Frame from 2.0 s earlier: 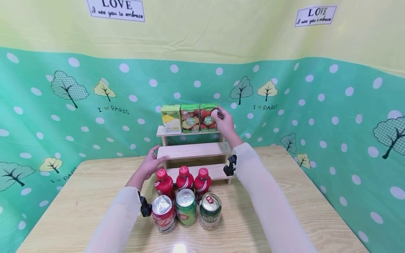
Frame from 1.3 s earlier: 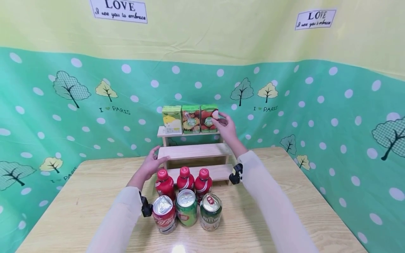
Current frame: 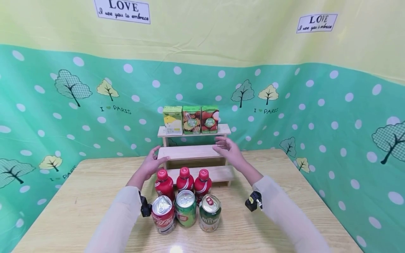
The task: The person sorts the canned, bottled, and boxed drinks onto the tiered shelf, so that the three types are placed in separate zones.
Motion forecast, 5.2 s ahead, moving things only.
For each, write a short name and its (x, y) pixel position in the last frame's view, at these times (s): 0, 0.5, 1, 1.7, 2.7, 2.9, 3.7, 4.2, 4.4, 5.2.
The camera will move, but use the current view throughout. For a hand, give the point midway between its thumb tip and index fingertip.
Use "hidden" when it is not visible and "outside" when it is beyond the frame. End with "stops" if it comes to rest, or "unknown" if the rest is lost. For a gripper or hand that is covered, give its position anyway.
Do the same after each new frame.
red drink bottle: (202, 186) (202, 186) (202, 186) (203, 185) (212, 181) (216, 179) (218, 167) (212, 153) (210, 148) (198, 144)
right hand: (213, 142) (211, 161) (205, 180) (199, 183) (209, 177) (213, 175) (215, 160) (209, 145) (207, 141) (195, 135)

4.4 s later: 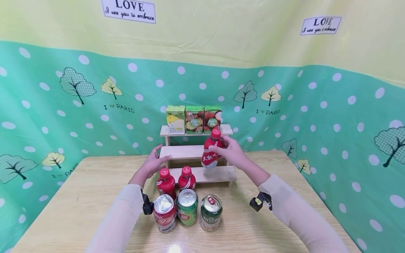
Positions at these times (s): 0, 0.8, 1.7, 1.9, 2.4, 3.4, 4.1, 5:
red drink bottle: (212, 148) (200, 144) (185, 138) (182, 138) (179, 136) (175, 135) stops
right hand: (210, 141) (198, 135) (181, 131) (178, 129) (175, 127) (172, 129) (179, 136) (184, 162)

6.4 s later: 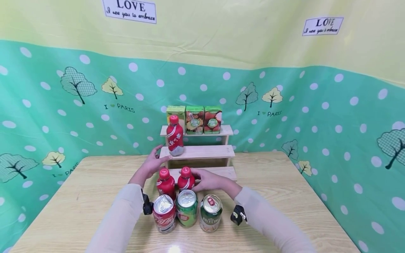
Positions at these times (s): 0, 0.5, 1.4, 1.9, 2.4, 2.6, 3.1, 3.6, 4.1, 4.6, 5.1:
red drink bottle: (186, 181) (188, 181) (200, 152) (203, 138) (201, 138) (200, 138) (198, 138) (195, 137) stops
right hand: (183, 184) (184, 183) (198, 148) (201, 133) (199, 133) (198, 133) (196, 132) (193, 130) unknown

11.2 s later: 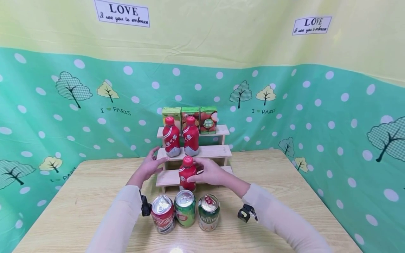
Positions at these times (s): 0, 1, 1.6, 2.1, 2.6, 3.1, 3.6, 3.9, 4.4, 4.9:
red drink bottle: (187, 174) (209, 159) (217, 148) (216, 142) (212, 138) stops
right hand: (183, 172) (206, 155) (215, 143) (214, 136) (210, 130) (209, 128) (214, 133) (215, 141) (212, 160) (210, 190)

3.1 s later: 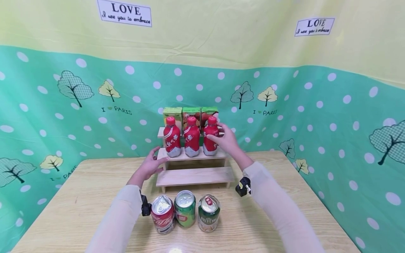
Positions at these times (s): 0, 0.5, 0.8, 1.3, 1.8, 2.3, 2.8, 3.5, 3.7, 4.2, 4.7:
dark green and cream can: (209, 213) (209, 213) (209, 213) (209, 213) (209, 213) (209, 213) (209, 213) (209, 213) (209, 213) (212, 211) (213, 204)
right hand: (210, 129) (215, 134) (216, 141) (213, 161) (211, 191) (212, 208) (207, 211) (207, 210) (207, 210) (210, 208) (212, 201)

